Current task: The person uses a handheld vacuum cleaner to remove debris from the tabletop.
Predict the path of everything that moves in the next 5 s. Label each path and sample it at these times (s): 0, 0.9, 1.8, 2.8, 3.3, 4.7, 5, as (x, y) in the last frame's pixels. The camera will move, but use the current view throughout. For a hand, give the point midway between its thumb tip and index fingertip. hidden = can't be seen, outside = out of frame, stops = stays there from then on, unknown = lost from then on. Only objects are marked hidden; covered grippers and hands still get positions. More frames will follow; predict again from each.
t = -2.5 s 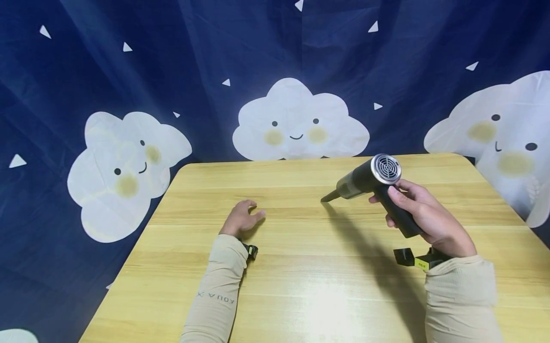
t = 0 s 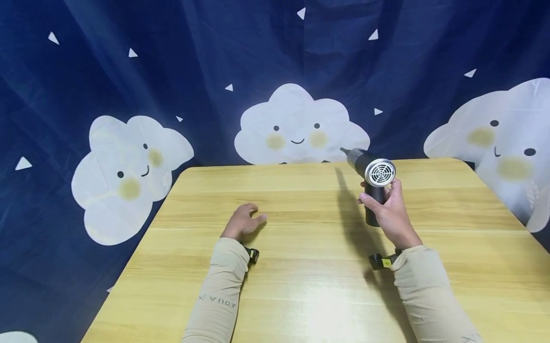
black handheld vacuum cleaner: (371, 169) (383, 172) (397, 171) (383, 175) (364, 185) (340, 211) (339, 213)
right hand: (369, 185) (370, 193) (378, 189) (379, 194) (368, 205) (353, 228) (353, 229)

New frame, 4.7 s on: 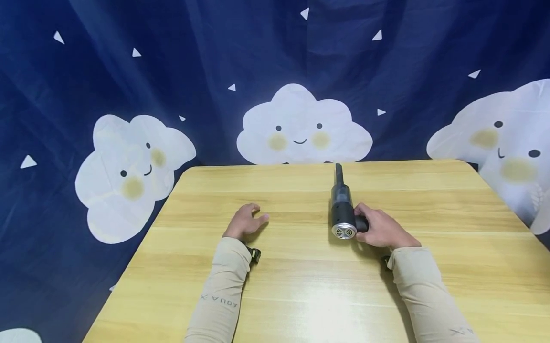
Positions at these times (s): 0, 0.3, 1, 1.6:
black handheld vacuum cleaner: (342, 212) (341, 214) (340, 221) (340, 224)
right hand: (356, 228) (355, 230) (355, 236) (354, 241)

